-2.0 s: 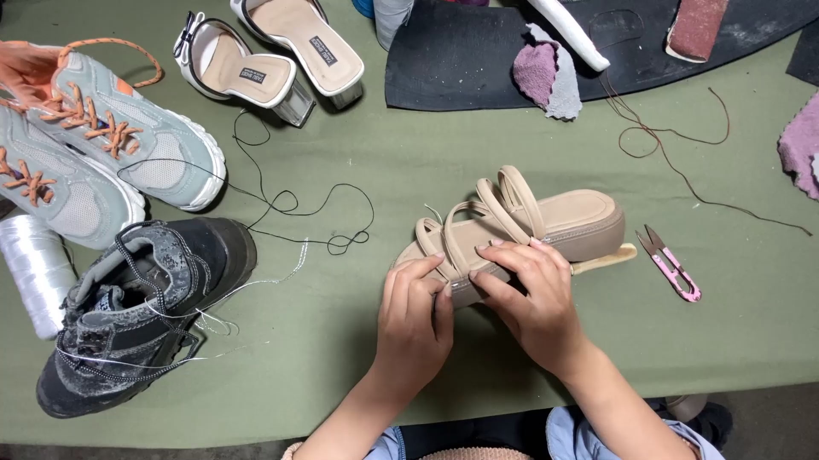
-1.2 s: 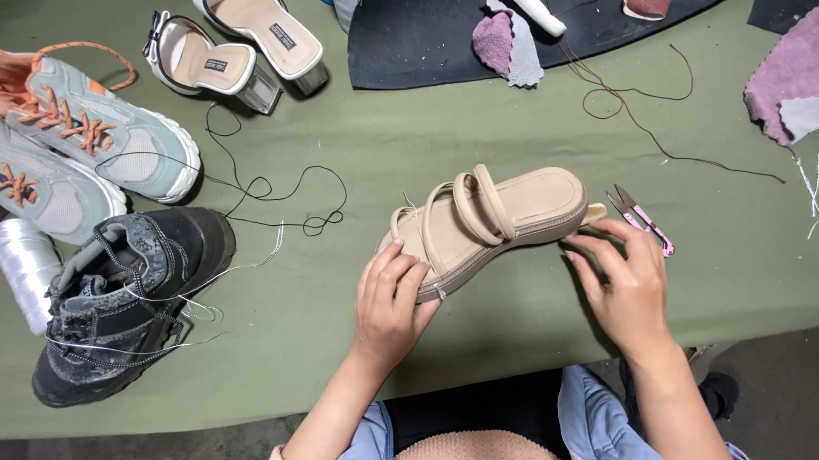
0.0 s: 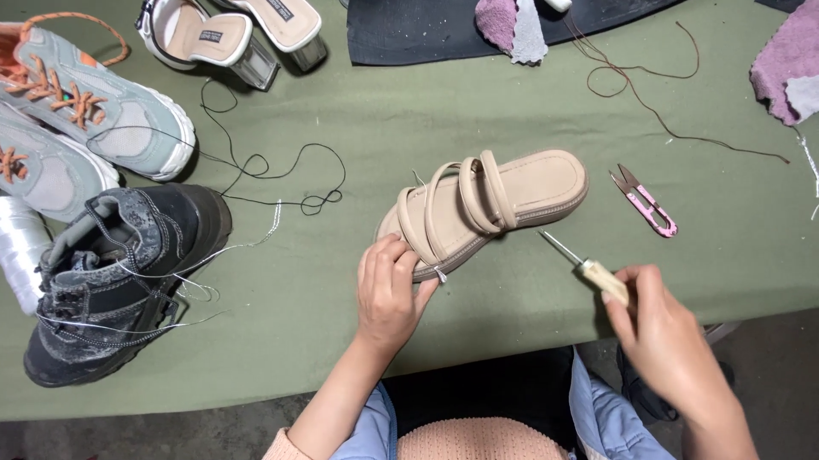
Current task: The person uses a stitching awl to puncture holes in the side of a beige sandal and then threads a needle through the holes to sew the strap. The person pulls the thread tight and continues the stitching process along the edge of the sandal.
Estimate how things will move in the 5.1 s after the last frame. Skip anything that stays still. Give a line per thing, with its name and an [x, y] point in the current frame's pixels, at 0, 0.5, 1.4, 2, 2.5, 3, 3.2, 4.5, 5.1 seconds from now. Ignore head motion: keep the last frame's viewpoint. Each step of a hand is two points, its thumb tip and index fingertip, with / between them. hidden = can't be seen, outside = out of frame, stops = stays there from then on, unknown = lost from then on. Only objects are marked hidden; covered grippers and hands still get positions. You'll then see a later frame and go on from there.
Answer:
beige strappy sandal: [481, 208] [486, 208] [482, 207] [479, 193] [478, 174] [483, 182] stops
wooden-handled stitching awl: [598, 275] [526, 305] [516, 292] [516, 297] [506, 237] [511, 259] [513, 268] [499, 274] [487, 270]
left hand: [435, 265]/[414, 255] [440, 275]/[425, 239] [437, 267]/[442, 246] [446, 252]/[411, 222] [447, 244]/[413, 202] [403, 225]/[426, 202] [403, 230]/[427, 208] [408, 235]/[425, 208] [401, 239]/[431, 215]
right hand: [608, 301]/[624, 289] [527, 320]/[524, 289] [516, 300]/[520, 277] [523, 314]/[519, 285] [530, 259]/[516, 237] [528, 280]/[518, 257] [525, 290]/[518, 266] [514, 291]/[518, 276] [527, 293]/[504, 277]

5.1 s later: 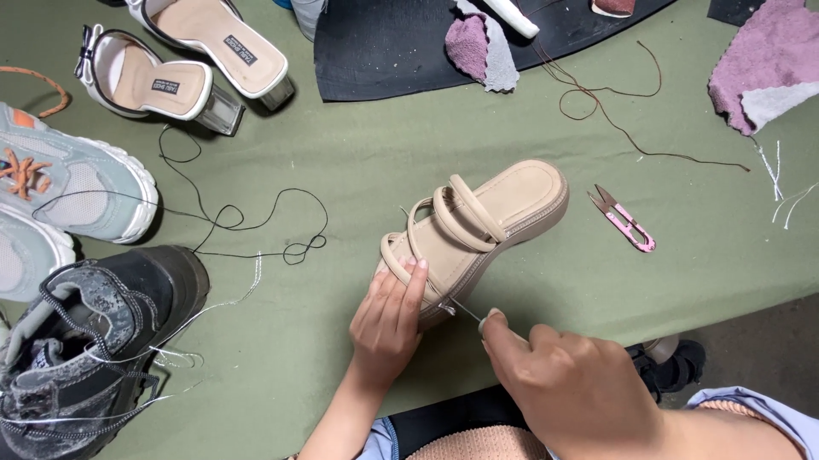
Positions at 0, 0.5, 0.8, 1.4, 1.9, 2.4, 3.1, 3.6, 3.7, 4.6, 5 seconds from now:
wooden-handled stitching awl: [489, 328] [502, 333] [501, 330] [515, 322] [519, 324] [518, 326] [510, 326] [515, 317] [513, 315] [493, 320] [492, 318]
left hand: [395, 296]/[423, 266] [387, 295]/[420, 261] [386, 304]/[422, 260] [411, 297]/[412, 263] [410, 292]/[420, 274] [408, 289]/[417, 270] [412, 289]/[420, 272] [409, 287]/[420, 270] [408, 290]/[420, 272] [424, 291]/[427, 292] [415, 285]/[423, 271]
right hand: [526, 338]/[502, 325] [505, 327]/[500, 321] [517, 328]/[498, 320] [576, 346]/[501, 312] [526, 355]/[492, 315] [539, 357]/[508, 321] [523, 349]/[492, 314] [528, 345]/[489, 310] [529, 343]/[489, 311] [517, 346]/[481, 309] [505, 342]/[485, 313]

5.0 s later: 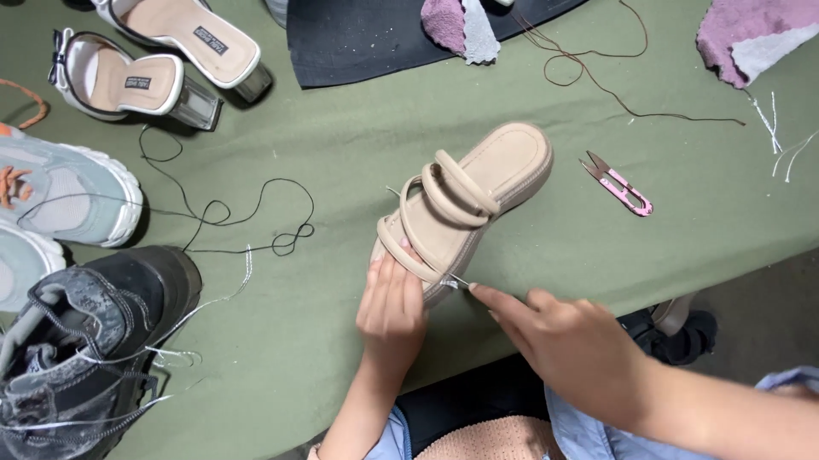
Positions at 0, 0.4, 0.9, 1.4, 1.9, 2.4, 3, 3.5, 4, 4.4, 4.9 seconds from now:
beige strappy sandal: [461, 207] [470, 204] [467, 202] [462, 201] [463, 207] [464, 206] [458, 202] [453, 197] [447, 194] stops
wooden-handled stitching awl: [486, 295] [480, 298] [478, 299] [477, 300] [492, 309] [494, 310] [489, 308] [496, 319] [492, 325] [489, 308] [489, 309]
left hand: [404, 266]/[412, 252] [394, 271]/[408, 248] [403, 267]/[411, 250] [434, 265]/[405, 247] [435, 270]/[407, 256] [439, 275]/[403, 282] [445, 277]/[426, 274] [430, 273]/[417, 276] [430, 269]/[417, 277] stops
right hand: [501, 318]/[478, 290] [499, 322]/[475, 292] [487, 315]/[474, 293] [483, 314]/[472, 293] [496, 327]/[480, 297] [494, 325]/[480, 298] [500, 323]/[484, 293] [491, 320]/[469, 302] [483, 325]/[470, 303] [482, 314]/[465, 289] [486, 317]/[478, 281]

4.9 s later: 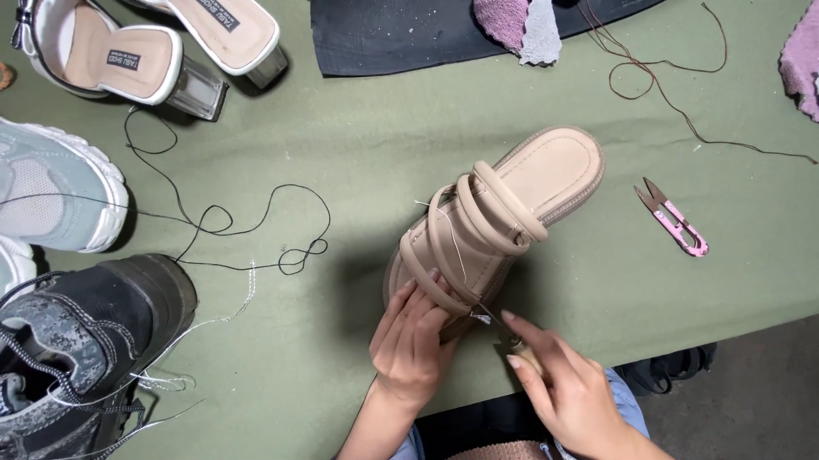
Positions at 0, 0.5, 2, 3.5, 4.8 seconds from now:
wooden-handled stitching awl: [523, 353] [533, 351] [518, 333] [525, 338] [527, 349]
left hand: [475, 314]/[449, 316] [466, 299]/[469, 285] [438, 284]/[440, 296] [446, 294]/[438, 324] [443, 286]/[441, 314]
right hand: [518, 361]/[512, 319] [523, 365]/[518, 305] [504, 338]/[503, 323] [520, 344]/[498, 323] [522, 342]/[499, 337]

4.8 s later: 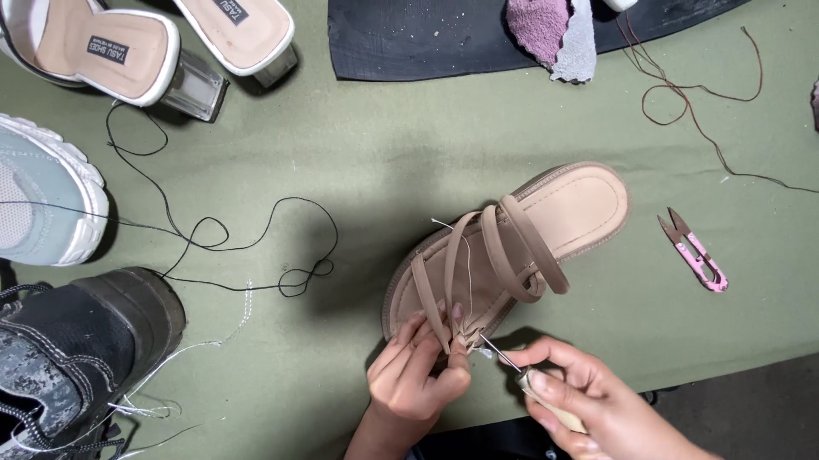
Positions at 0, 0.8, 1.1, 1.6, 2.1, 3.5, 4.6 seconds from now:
beige strappy sandal: [502, 253] [509, 252] [505, 244] [508, 244] [514, 246] [502, 229] [509, 235]
wooden-handled stitching awl: [537, 388] [520, 370] [522, 364] [535, 390] [530, 378] [521, 364] [532, 360]
left hand: [457, 325]/[454, 356] [450, 335]/[450, 352] [450, 329]/[448, 351] [448, 326]/[448, 347] [450, 311]/[449, 338] [443, 331]/[440, 356] [455, 329]/[455, 347]
right hand: [533, 380]/[507, 372] [514, 384]/[511, 356] [517, 370]/[506, 354] [529, 389]/[512, 359] [518, 377]/[511, 365] [520, 366]/[506, 350] [533, 357]/[523, 358]

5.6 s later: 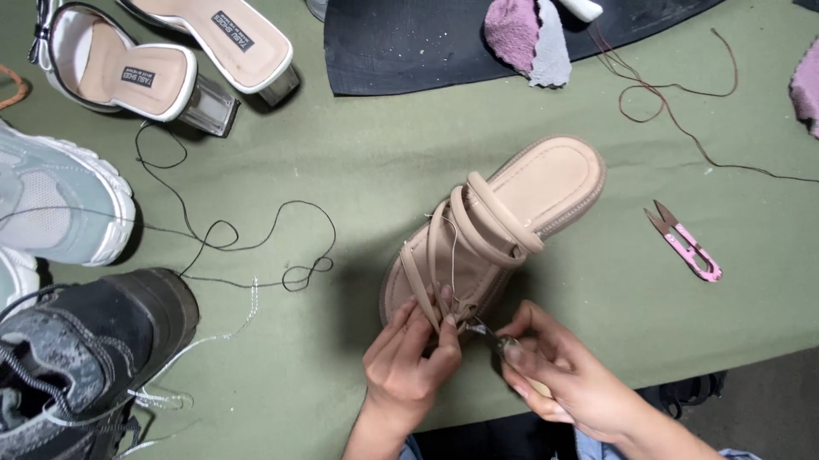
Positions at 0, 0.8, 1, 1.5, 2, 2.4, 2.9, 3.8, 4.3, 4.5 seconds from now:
beige strappy sandal: [491, 235] [526, 287] [526, 287] [522, 274] [516, 253] [513, 251] [512, 252] [519, 247] [519, 255] [520, 257]
wooden-handled stitching awl: [517, 358] [519, 365] [513, 359] [504, 368] stops
left hand: [444, 313]/[446, 333] [434, 423]/[395, 415] [476, 361]/[442, 340] [473, 298]/[441, 295] [479, 367]/[460, 310] [473, 363]/[477, 304] [476, 289]/[465, 281] [460, 314]/[451, 335] [452, 330]/[437, 330] [451, 355]/[446, 365]
right hand: [507, 348]/[510, 346] [541, 360]/[518, 395] [527, 358]/[486, 370] [507, 387]/[500, 385] [499, 386]/[494, 377] [498, 388]/[499, 383] [498, 387]/[495, 378] [503, 385]/[499, 381] stops

